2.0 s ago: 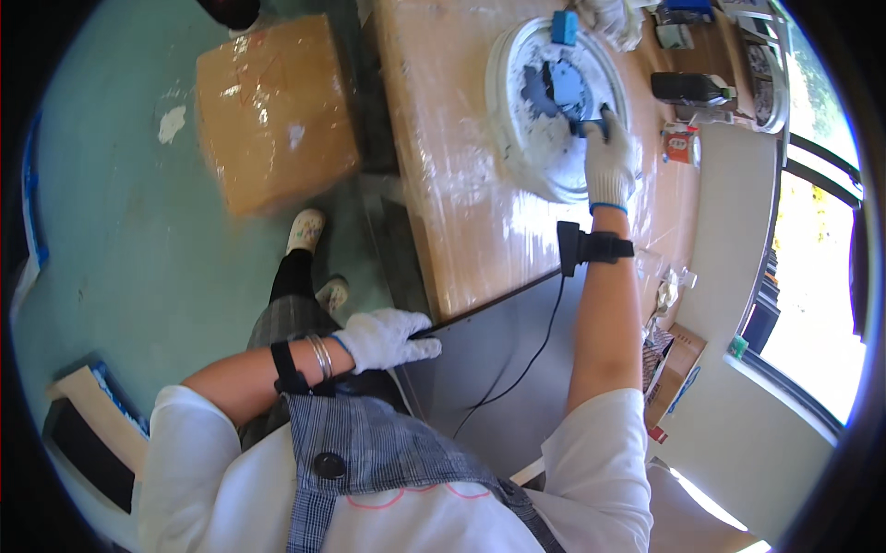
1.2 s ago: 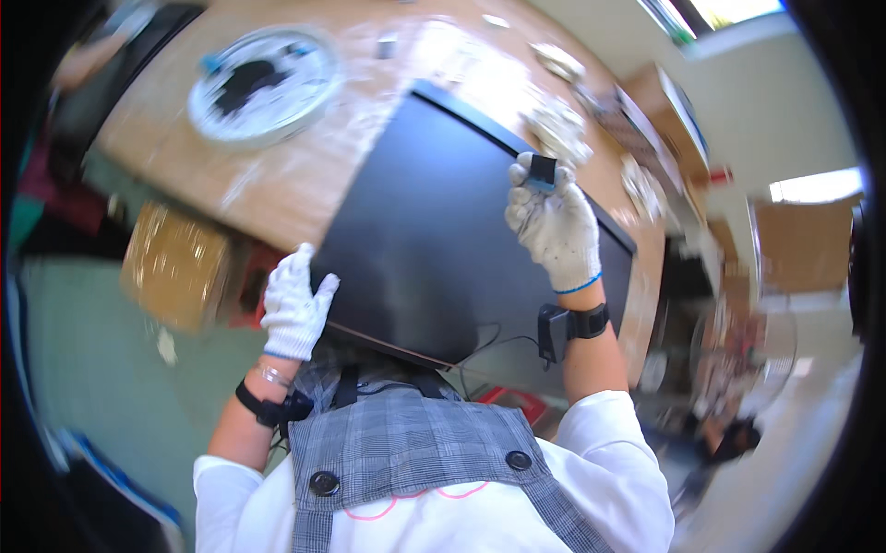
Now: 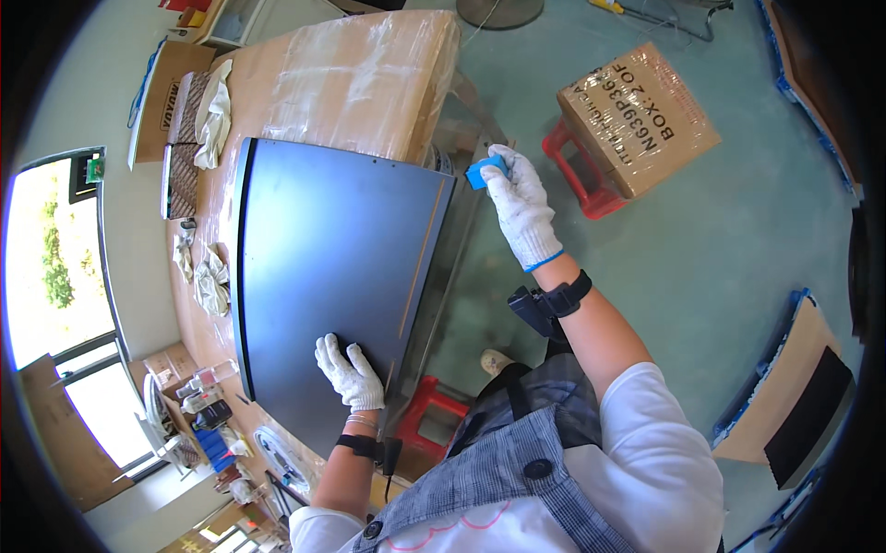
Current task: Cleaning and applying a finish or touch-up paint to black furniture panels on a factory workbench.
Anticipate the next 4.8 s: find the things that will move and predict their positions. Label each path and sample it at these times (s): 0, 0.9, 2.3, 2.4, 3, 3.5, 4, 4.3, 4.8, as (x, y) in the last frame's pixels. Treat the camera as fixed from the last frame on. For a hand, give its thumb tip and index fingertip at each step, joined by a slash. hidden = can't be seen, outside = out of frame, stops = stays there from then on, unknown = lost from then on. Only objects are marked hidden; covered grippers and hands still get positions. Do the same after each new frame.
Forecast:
blue sponge applicator with black tip: (485, 171) (477, 177) (384, 487) (384, 487) (391, 481) (395, 473) (499, 304) (494, 179) (472, 191)
left hand: (352, 348)/(328, 335) (351, 352)/(328, 340) (330, 433)/(317, 418) (329, 434)/(315, 420) (330, 437)/(318, 418) (330, 429)/(316, 416) (348, 440)/(320, 428) (353, 449)/(317, 434) unknown
right hand: (478, 172)/(489, 151) (474, 175)/(483, 153) (390, 488)/(379, 490) (390, 487)/(379, 490) (395, 480)/(386, 485) (398, 475)/(396, 474) (486, 313)/(507, 281) (488, 187)/(505, 151) (467, 202)/(477, 168)

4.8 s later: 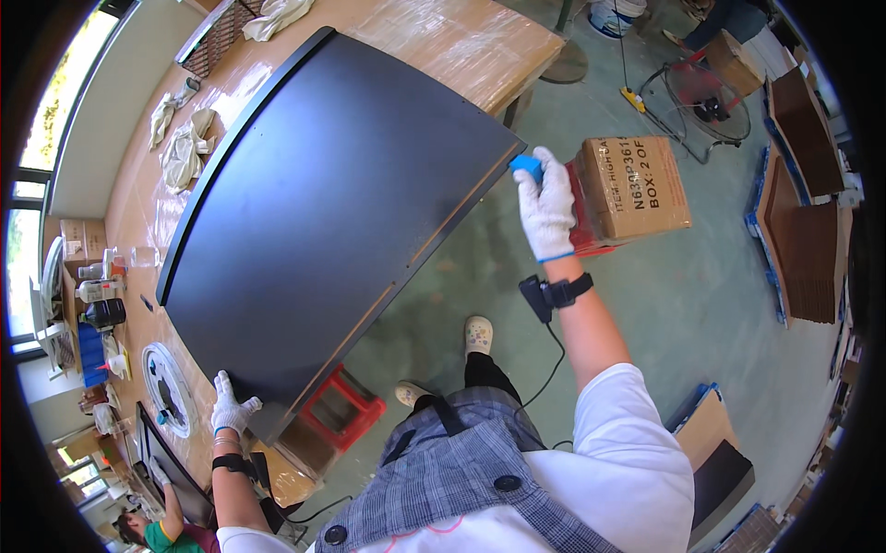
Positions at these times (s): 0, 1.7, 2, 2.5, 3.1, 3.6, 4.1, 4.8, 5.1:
blue sponge applicator with black tip: (525, 167) (397, 315) (397, 315) (326, 397) (298, 428) (288, 440) (295, 430) (282, 365) (222, 400)
right hand: (517, 174)/(537, 153) (390, 320)/(410, 299) (388, 318)/(407, 298) (321, 402)/(327, 387) (296, 430)/(294, 421) (290, 442)/(281, 434) (295, 433)/(290, 423) (275, 369)/(269, 338) (214, 406)/(213, 383)

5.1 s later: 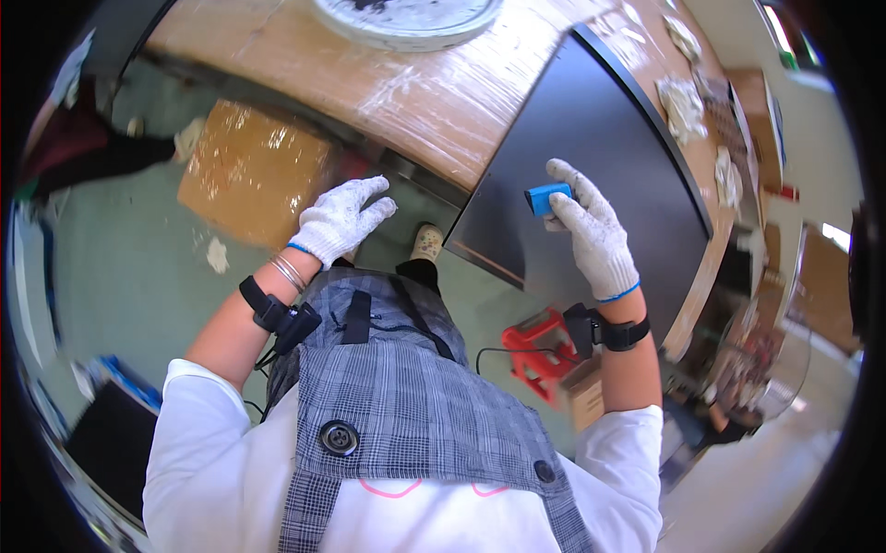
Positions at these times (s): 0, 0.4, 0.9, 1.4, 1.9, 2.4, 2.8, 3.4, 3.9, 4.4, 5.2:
blue sponge applicator with black tip: (547, 199) (469, 182) (445, 227) (454, 209) (455, 212) (471, 199) (462, 219) (509, 129) (531, 94) (530, 98) (563, 56)
left hand: (390, 208)/(379, 185) (398, 216)/(391, 206) (397, 223)/(388, 212) (390, 220)/(384, 210) (394, 215)/(388, 206) (395, 211)/(394, 204) (403, 204)/(396, 196) (398, 209)/(388, 195) (435, 194)/(422, 173) (469, 170)/(461, 145) (479, 125)/(474, 110)
right hand: (555, 198)/(552, 171) (474, 196)/(452, 160) (459, 238)/(423, 217) (463, 223)/(431, 201) (467, 219)/(435, 196) (483, 208)/(452, 182) (476, 228)/(440, 202) (514, 139)/(498, 106) (532, 109)/(524, 76) (532, 109)/(524, 76) (563, 67)/(563, 39)

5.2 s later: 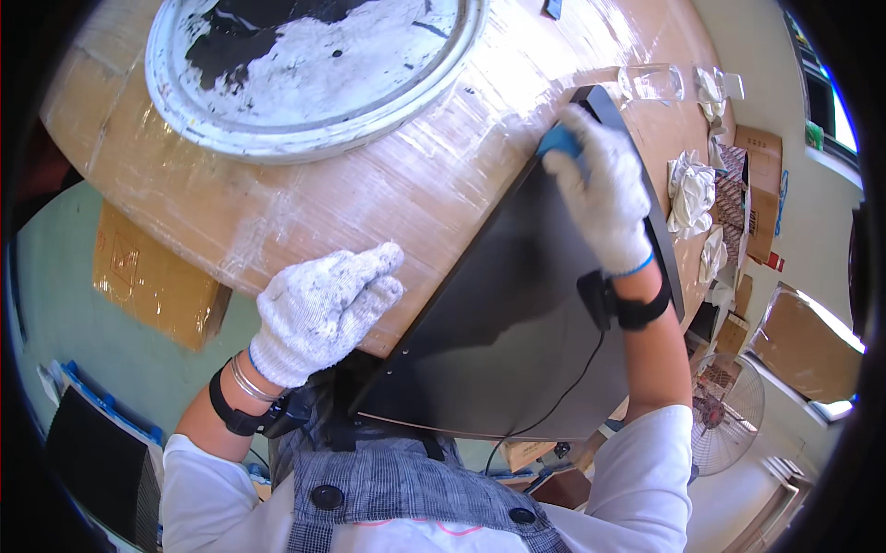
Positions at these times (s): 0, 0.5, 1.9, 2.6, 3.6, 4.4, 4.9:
blue sponge applicator with black tip: (558, 142) (550, 154) (502, 253) (563, 241) (536, 88) stops
left hand: (393, 286)/(391, 252) (384, 297)/(384, 267) (384, 287)/(382, 256) (558, 279)/(553, 210) (541, 110)/(524, 79) (541, 106)/(514, 70) (536, 102)/(515, 64)
right hand: (553, 158)/(565, 114) (545, 168)/(559, 124) (494, 268)/(510, 210) (588, 240)/(539, 225) (604, 273)/(617, 257) stops

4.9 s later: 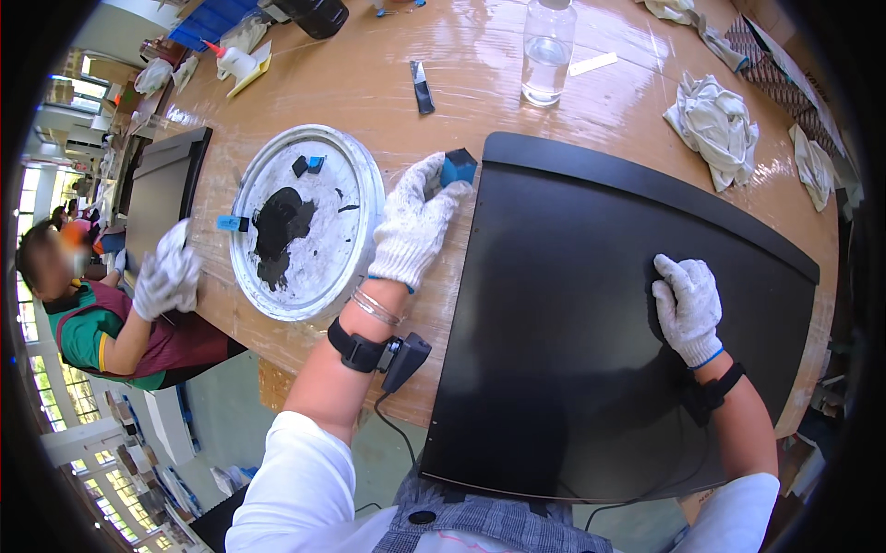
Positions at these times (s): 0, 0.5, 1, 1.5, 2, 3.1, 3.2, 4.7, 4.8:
blue sponge applicator with black tip: (458, 167) (489, 268) (488, 306) (592, 123) (519, 144) (481, 167) (482, 165) (574, 143) (608, 151)
left hand: (461, 186)/(442, 164) (490, 293)/(485, 238) (481, 327)/(474, 277) (427, 424)/(423, 423) (457, 443)/(440, 446) stops
right hand: (659, 287)/(661, 263) (619, 268)/(604, 258) (512, 280)/(486, 283) (596, 95)/(596, 102) (511, 128)/(510, 103) (492, 172)/(459, 145) (493, 170)/(461, 142) (560, 144)/(564, 119) (588, 148)/(592, 123)

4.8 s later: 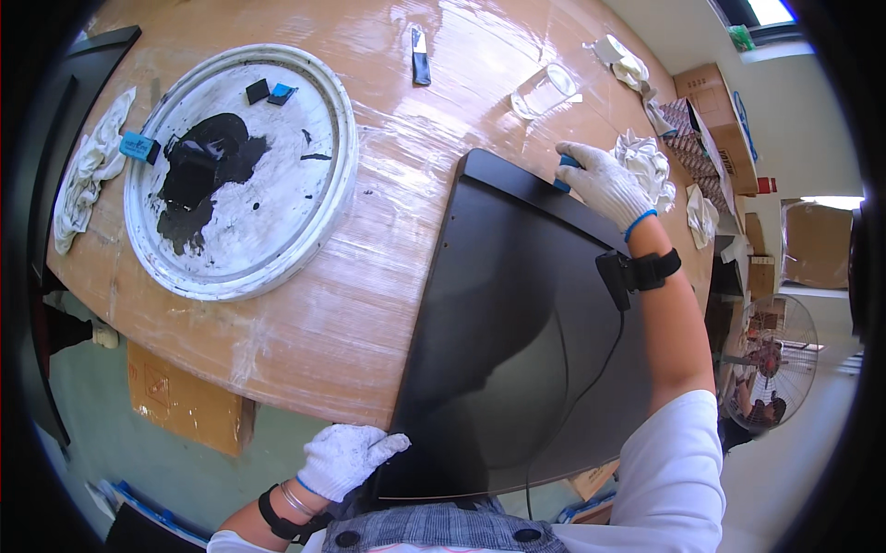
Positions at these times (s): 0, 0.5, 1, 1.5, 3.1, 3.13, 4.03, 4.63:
blue sponge applicator with black tip: (566, 171) (608, 199) (626, 214) (628, 216) (692, 273) (691, 272) (689, 284) (685, 296)
left hand: (402, 448)/(380, 449) (403, 442)/(375, 450) (407, 450)/(389, 439) (487, 454)/(483, 436) (603, 352)/(619, 327) stops
right hand: (555, 165)/(555, 145) (600, 196)/(603, 176) (625, 217)/(623, 194) (631, 221)/(628, 200) (693, 275)/(692, 259) (694, 275)/(693, 258) (693, 284)/(690, 273) (688, 297)/(688, 285)

